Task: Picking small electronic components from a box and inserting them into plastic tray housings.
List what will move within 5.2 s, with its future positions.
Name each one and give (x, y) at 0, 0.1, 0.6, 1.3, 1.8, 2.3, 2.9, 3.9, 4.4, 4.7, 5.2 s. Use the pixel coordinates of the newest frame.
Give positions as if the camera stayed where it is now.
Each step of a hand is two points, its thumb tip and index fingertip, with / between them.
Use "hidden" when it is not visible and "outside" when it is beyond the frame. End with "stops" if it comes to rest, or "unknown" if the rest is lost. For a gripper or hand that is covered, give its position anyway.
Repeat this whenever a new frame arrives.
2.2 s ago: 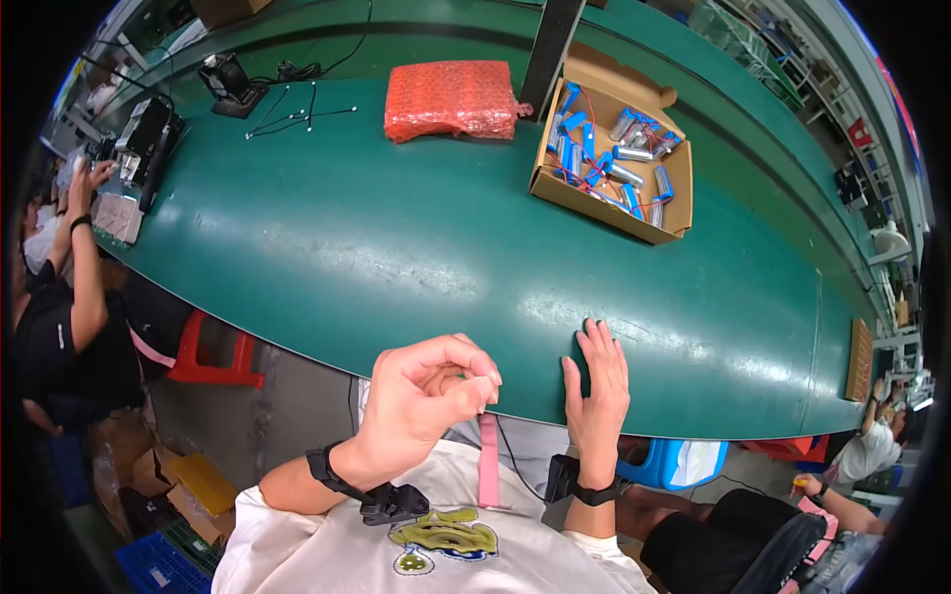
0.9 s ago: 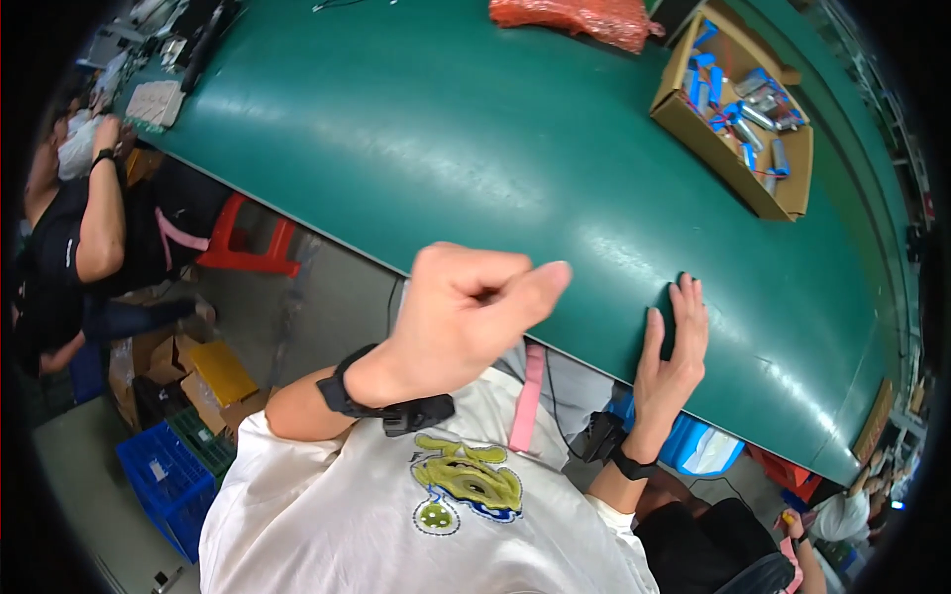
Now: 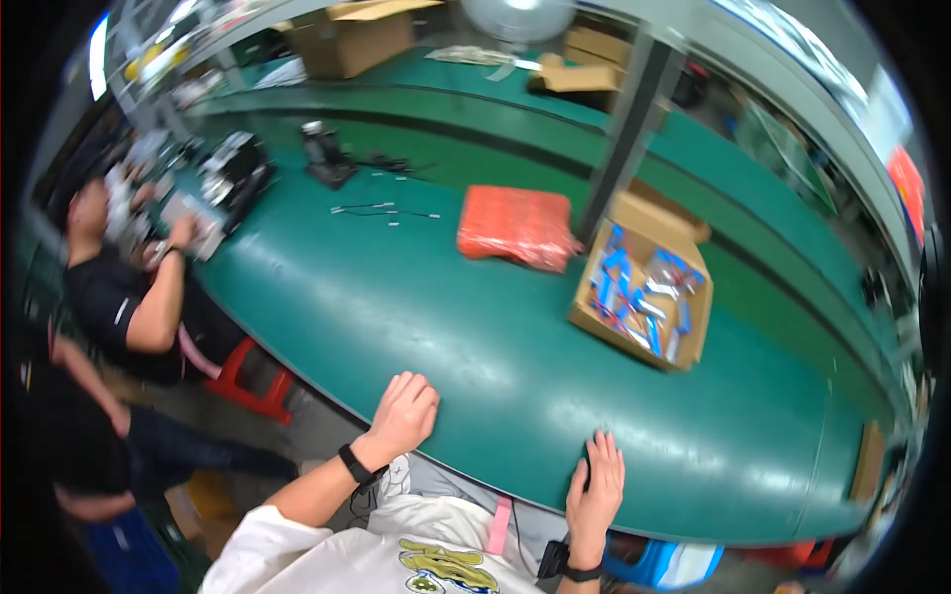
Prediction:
left hand: (430, 402)/(432, 402) (438, 404)/(439, 401) (472, 413)/(469, 405) outside (601, 593)/(624, 591) (508, 429)/(508, 422) (489, 415)/(487, 409) (475, 415)/(486, 412) (471, 416)/(481, 425) (481, 413)/(493, 408) (477, 416)/(488, 412)

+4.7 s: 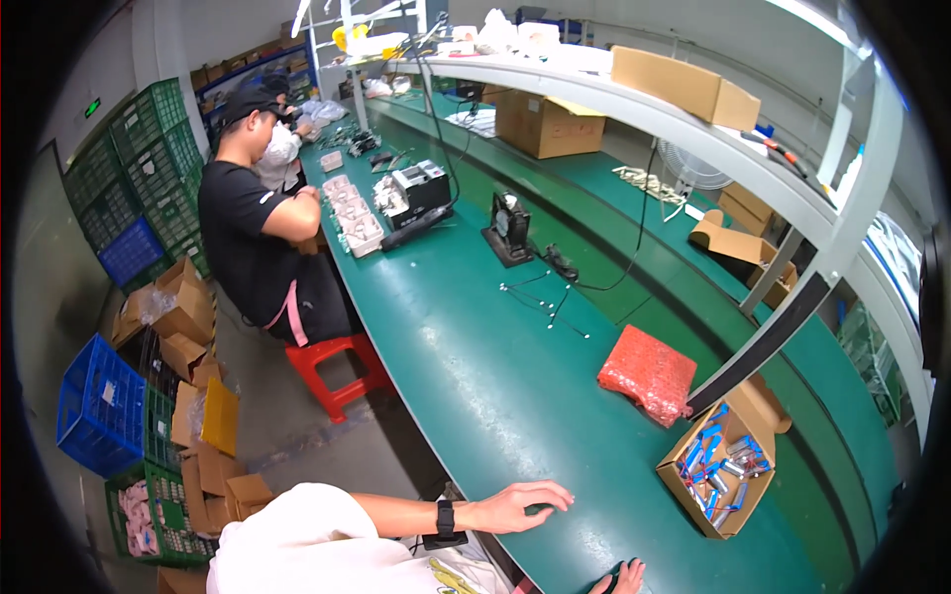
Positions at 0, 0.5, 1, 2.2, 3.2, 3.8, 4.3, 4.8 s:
left hand: (549, 514)/(562, 514) (543, 515)/(554, 515) (536, 513)/(550, 517) (525, 500)/(527, 492) (535, 501)/(552, 509) (539, 506)/(553, 508) (521, 500)/(528, 484) (534, 505)/(548, 497)
right hand: (611, 579)/(627, 563) (608, 579)/(624, 566) (605, 581)/(621, 566) (598, 572)/(613, 558) stops

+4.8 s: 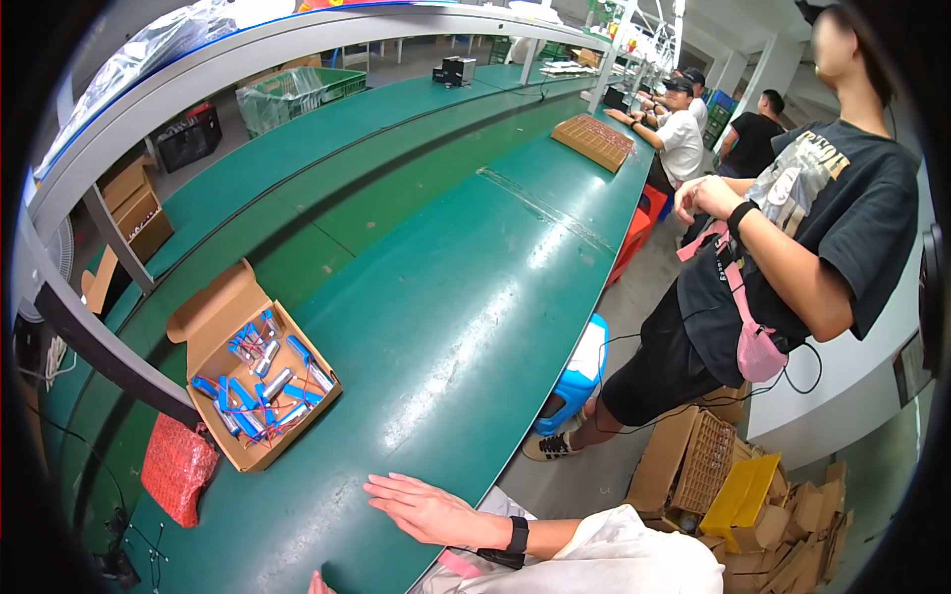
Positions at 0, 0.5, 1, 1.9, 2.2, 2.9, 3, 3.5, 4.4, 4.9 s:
left hand: (334, 590)/(320, 579) outside/(321, 577) outside/(328, 577) (465, 534)/(482, 521) (373, 488)/(367, 475) (350, 495)/(346, 481) (349, 499)/(344, 486) (349, 513)/(347, 509) (344, 534)/(351, 535) (357, 525)/(357, 520)

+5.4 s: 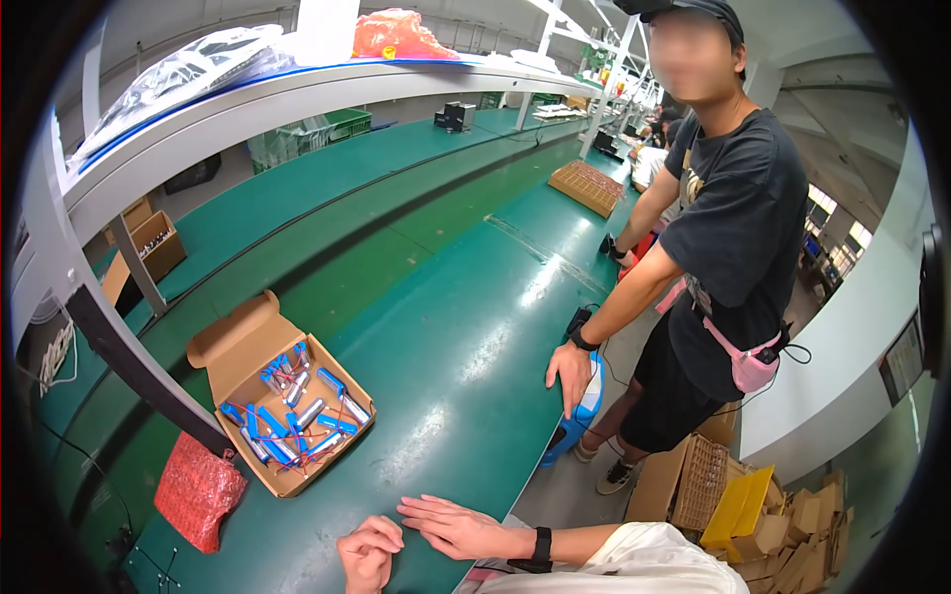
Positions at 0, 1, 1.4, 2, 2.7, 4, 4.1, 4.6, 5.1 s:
white plastic housing with speaker and circuit board: hidden hidden hidden hidden hidden outside outside (407, 593) (434, 577)
white plastic housing with speaker and circuit board: hidden hidden hidden hidden hidden outside (298, 591) (320, 560) (320, 560)
left hand: (392, 553)/(398, 547) (398, 548)/(393, 534) (398, 543)/(392, 532) (439, 521)/(445, 518) unknown
right hand: (426, 533)/(406, 518) (419, 532)/(399, 517) (419, 533)/(398, 516) (439, 520)/(417, 503) (428, 527)/(406, 516) (431, 522)/(406, 512) (434, 536)/(406, 528) (446, 583)/(428, 593) (419, 560)/(409, 558)

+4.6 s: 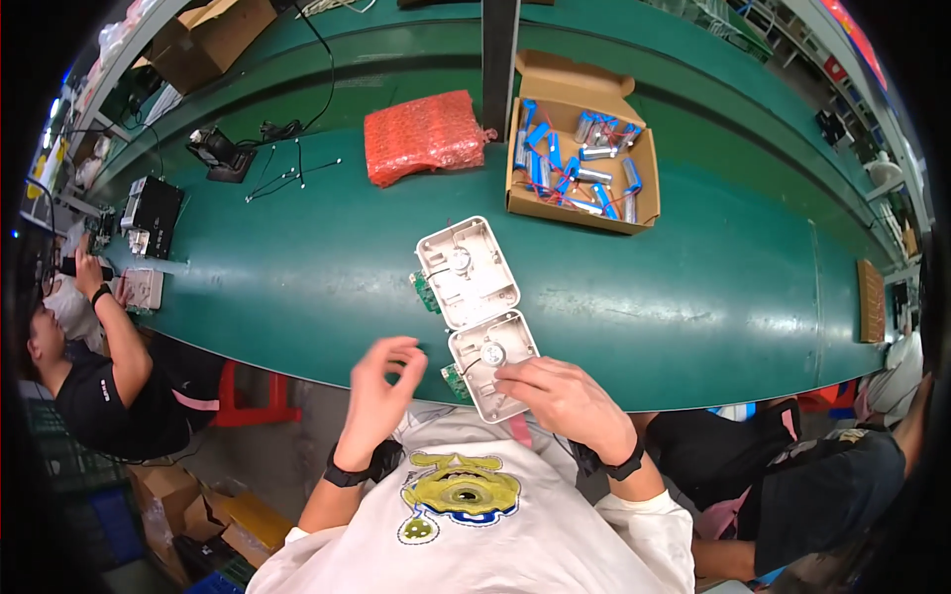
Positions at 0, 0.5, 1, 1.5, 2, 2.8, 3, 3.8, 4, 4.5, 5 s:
white plastic housing with speaker and circuit board: (496, 365) (536, 379) (564, 372) stops
blue and silver battery with wire lead: hidden hidden hidden hidden hidden hidden hidden hidden hidden (634, 204) (644, 283)
left hand: (428, 362)/(420, 343) (487, 370)/(482, 354) (514, 354)/(513, 337) (515, 355)/(513, 340) (517, 355)/(520, 337) (522, 362)/(524, 342) (522, 364)/(524, 343) (522, 360)/(526, 337) stops
right hand: (524, 396)/(503, 385) (547, 354)/(544, 343) (596, 340)/(590, 334) (609, 332)/(594, 334) (561, 351)/(553, 354) (541, 351)/(541, 358) (541, 352)/(542, 357) (548, 348)/(549, 346) (638, 263)/(634, 257) (628, 183)/(623, 179) (660, 226)/(636, 222)

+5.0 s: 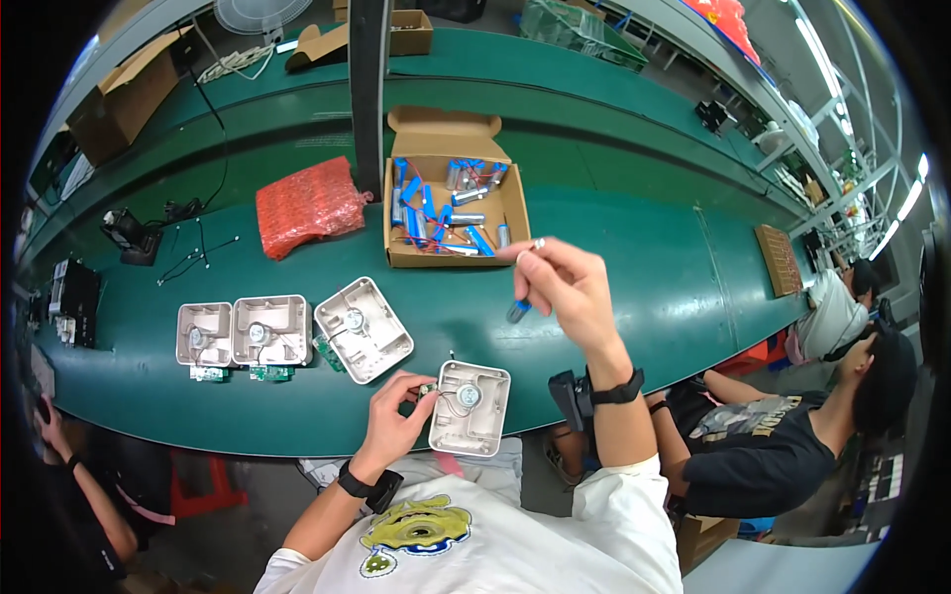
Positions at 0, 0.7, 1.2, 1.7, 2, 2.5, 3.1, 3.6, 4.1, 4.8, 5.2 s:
white plastic housing with speaker and circuit board: (470, 408) (470, 407) (469, 407) (471, 404) (471, 405) (459, 410) (464, 410) (465, 408) (534, 354) (599, 311) (599, 311)
white plastic housing with speaker and circuit board: (363, 330) (363, 330) (363, 330) (363, 330) (363, 330) (363, 330) (363, 330) (363, 330) (365, 328) (457, 380) (459, 380)
blue and silver battery with wire lead: (519, 310) (507, 383) (486, 381) (465, 377) (453, 375) (458, 375) (463, 376) (480, 387) (549, 334) (607, 290) (607, 290)
left hand: (434, 397)/(432, 382) (431, 395)/(430, 381) (433, 399)/(430, 384) (436, 401)/(437, 383) (437, 401)/(436, 382) (436, 397)/(437, 384) (437, 392)/(434, 379) (459, 424)/(450, 419) (388, 379)/(383, 365) (424, 403)/(417, 376) (427, 388)/(416, 368)
right hand: (523, 257)/(502, 258) (525, 368)/(515, 358) (493, 390)/(493, 383) (458, 399)/(458, 402) (458, 396)/(456, 397) (456, 394)/(452, 392) (503, 414)/(516, 368) (452, 464)/(500, 388) (525, 393)/(561, 331) (456, 343)/(463, 335) (499, 335)/(486, 330)

